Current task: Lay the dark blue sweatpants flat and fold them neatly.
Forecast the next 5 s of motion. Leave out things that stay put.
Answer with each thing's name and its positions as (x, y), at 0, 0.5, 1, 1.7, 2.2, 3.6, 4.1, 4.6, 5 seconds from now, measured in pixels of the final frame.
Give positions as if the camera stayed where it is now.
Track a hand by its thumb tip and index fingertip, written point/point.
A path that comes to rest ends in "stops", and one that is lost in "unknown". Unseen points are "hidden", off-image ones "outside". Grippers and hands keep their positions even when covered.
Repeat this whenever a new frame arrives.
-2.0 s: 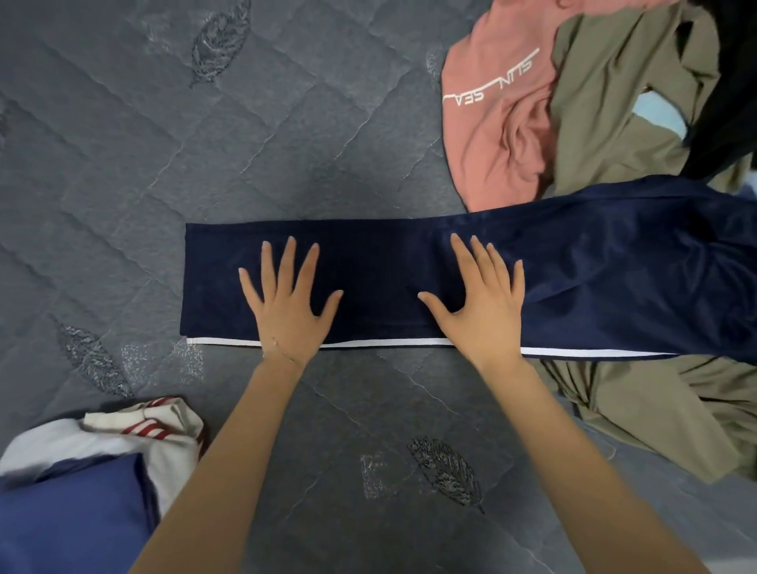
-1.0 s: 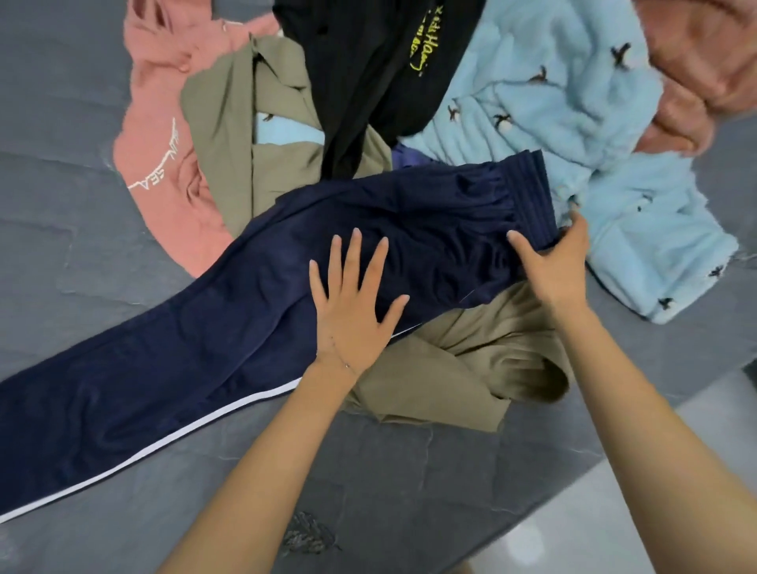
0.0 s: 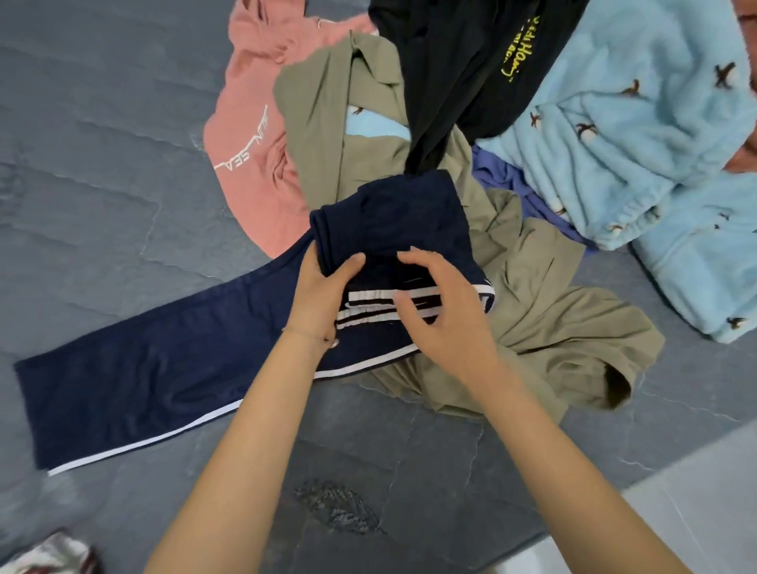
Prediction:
dark blue sweatpants with white stripes: (367, 254) (227, 321) (174, 356) (165, 364) (173, 358) (114, 375) (47, 403) (74, 399) (112, 398)
left hand: (363, 255)/(345, 231) (140, 334)/(142, 307) (14, 409)/(8, 399) (132, 388)/(101, 355) (298, 396)/(287, 349) (215, 371)/(182, 340) (26, 454)/outside (76, 449)/(43, 421) (59, 484)/(4, 505)
right hand: (394, 292)/(402, 254) (240, 327)/(249, 272) (203, 364)/(205, 315) (247, 330)/(264, 285) (284, 279)/(285, 268) (177, 307)/(179, 294) (46, 421)/(47, 368) (94, 395)/(88, 339) (129, 380)/(133, 338)

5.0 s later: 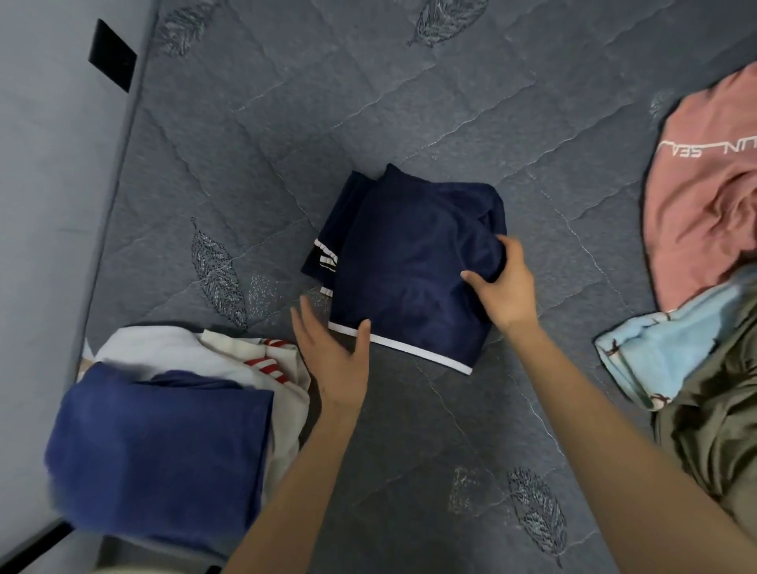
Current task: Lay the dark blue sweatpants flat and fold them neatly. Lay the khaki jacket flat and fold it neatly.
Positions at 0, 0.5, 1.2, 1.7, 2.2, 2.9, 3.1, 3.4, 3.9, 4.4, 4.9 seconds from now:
dark blue sweatpants with white stripes: (412, 270) (422, 319) (397, 356) (164, 452) (186, 425) (199, 416) (207, 415) stops
light blue fleece garment with bird print: (662, 346) (662, 346) (662, 346) (662, 346) (662, 346) (662, 346) (662, 346) (662, 346) (662, 346) (662, 346) (704, 359)
left hand: (365, 319)/(304, 298) (390, 354)/(369, 349) (357, 373)/(316, 343) (25, 514)/outside (61, 464)/(46, 433) (166, 437)/(107, 383) (323, 427)/(272, 358) (507, 431)/(468, 347) (736, 464)/(707, 376) (689, 391)/(645, 327) (741, 407)/(751, 417)
right hand: (461, 273)/(489, 239) (461, 351)/(526, 320) (421, 372)/(432, 334) (158, 510)/(186, 446) (175, 479)/(192, 437) (252, 445)/(303, 370) (381, 424)/(416, 354) (572, 434)/(629, 364) outside outside outside/(723, 411)

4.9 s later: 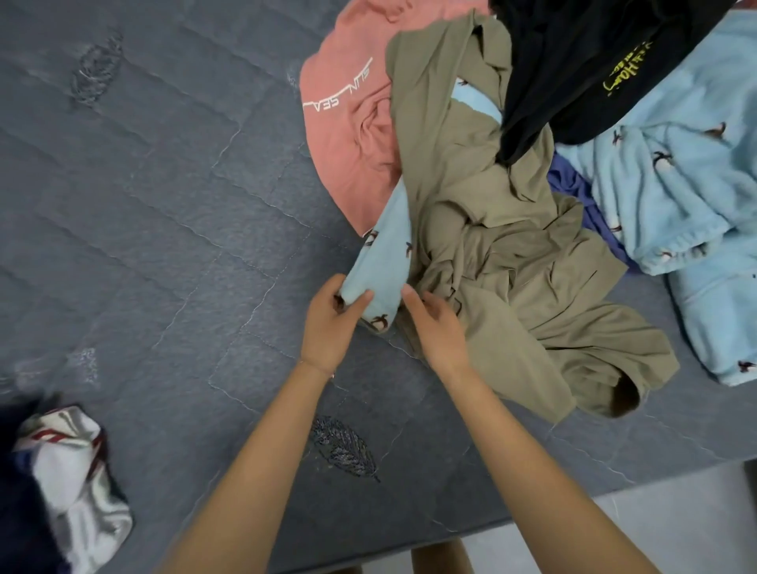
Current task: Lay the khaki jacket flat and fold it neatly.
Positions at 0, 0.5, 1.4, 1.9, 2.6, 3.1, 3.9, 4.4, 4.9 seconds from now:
khaki jacket: (503, 243) (503, 243) (490, 284) (504, 250) (468, 302) (427, 311) (24, 129) hidden outside
light blue fleece garment with bird print: (382, 263) (298, 339) (105, 411) (243, 424) hidden hidden hidden hidden hidden
left hand: (370, 292)/(365, 297) (288, 385)/(281, 386) (268, 299)/(273, 304) (373, 261)/(378, 251) (385, 236)/(367, 218) (256, 94)/(241, 80) unknown
right hand: (400, 288)/(403, 297) (376, 248)/(370, 245) (400, 281)/(391, 284) (500, 231)/(512, 265) (476, 258)/(490, 242) (359, 204)/(429, 61) unknown

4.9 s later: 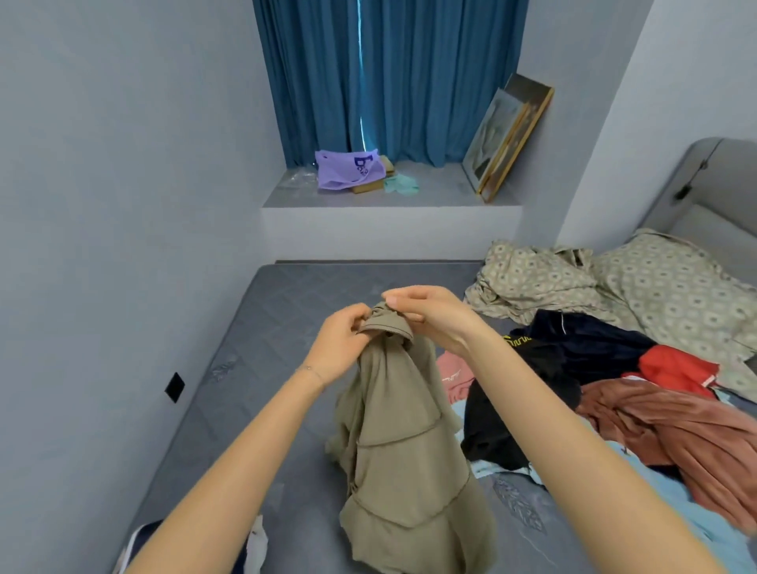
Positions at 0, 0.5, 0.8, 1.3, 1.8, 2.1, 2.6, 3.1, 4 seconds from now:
khaki jacket: (402, 438) (379, 408) (377, 419) (379, 402) (370, 458) (373, 482) (380, 477) (387, 463) (404, 477)
left hand: (379, 329)/(372, 332) (379, 293)/(368, 308) (341, 299)/(338, 317) (277, 311)/(286, 320) (358, 368)/(365, 374) (363, 424)/(356, 425) (357, 451)/(353, 456) (377, 435)/(374, 421) (399, 442)/(396, 436)
right hand: (384, 303)/(379, 302) (429, 349)/(404, 393) (429, 337)/(427, 339) (482, 273)/(478, 274) (393, 388)/(402, 330) (373, 430)/(393, 427) (439, 427)/(445, 429) (403, 421)/(426, 421) (425, 424)/(438, 428)

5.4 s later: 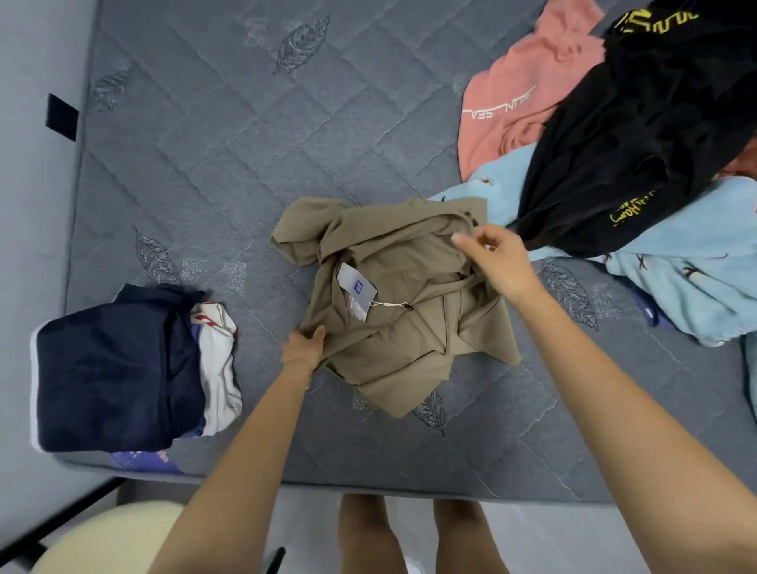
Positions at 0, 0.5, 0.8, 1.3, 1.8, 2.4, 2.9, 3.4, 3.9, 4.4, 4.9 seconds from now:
khaki jacket: (402, 296) (396, 298) (391, 307) (423, 323) hidden hidden hidden (439, 302) (434, 227) (435, 269) (448, 267)
left hand: (324, 327)/(304, 334) (324, 363)/(319, 364) (269, 321)/(269, 325) (200, 312)/(158, 324) unknown
right hand: (450, 237)/(465, 248) (472, 291)/(479, 277) (458, 303)/(475, 302) (630, 72)/(664, 88) unknown

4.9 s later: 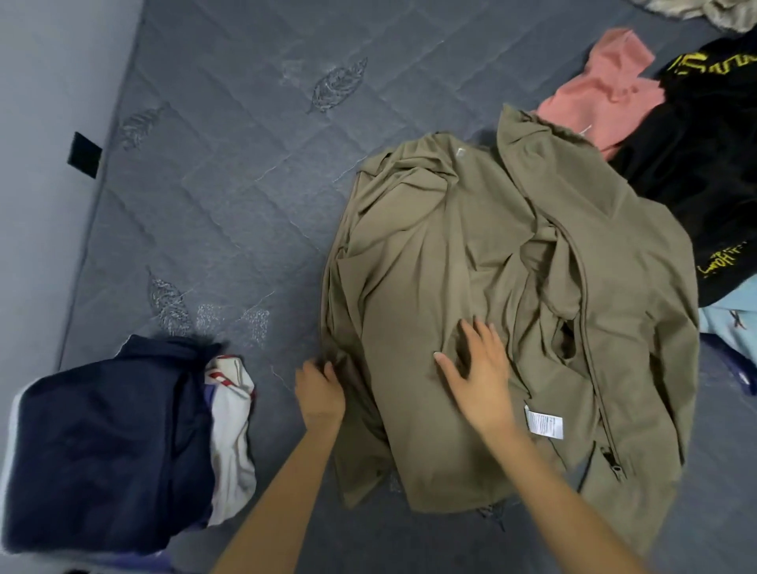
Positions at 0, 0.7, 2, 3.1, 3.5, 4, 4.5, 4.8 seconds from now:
khaki jacket: (503, 320) (498, 329) (507, 315) (520, 307) (512, 308) (524, 296) (500, 290) (488, 279)
left hand: (326, 364)/(318, 368) (339, 374)/(347, 373) (347, 252)/(354, 258) (424, 241)/(419, 221) (347, 303)/(327, 299) (279, 288)/(286, 286) (241, 274)/(219, 256) (269, 304)/(228, 308)
right hand: (436, 352)/(463, 318) (356, 382)/(371, 349) (387, 385)/(382, 406) (512, 414)/(519, 411) (476, 370)/(494, 335) (459, 320)/(473, 294) (375, 289)/(394, 255) (327, 282)/(345, 248)

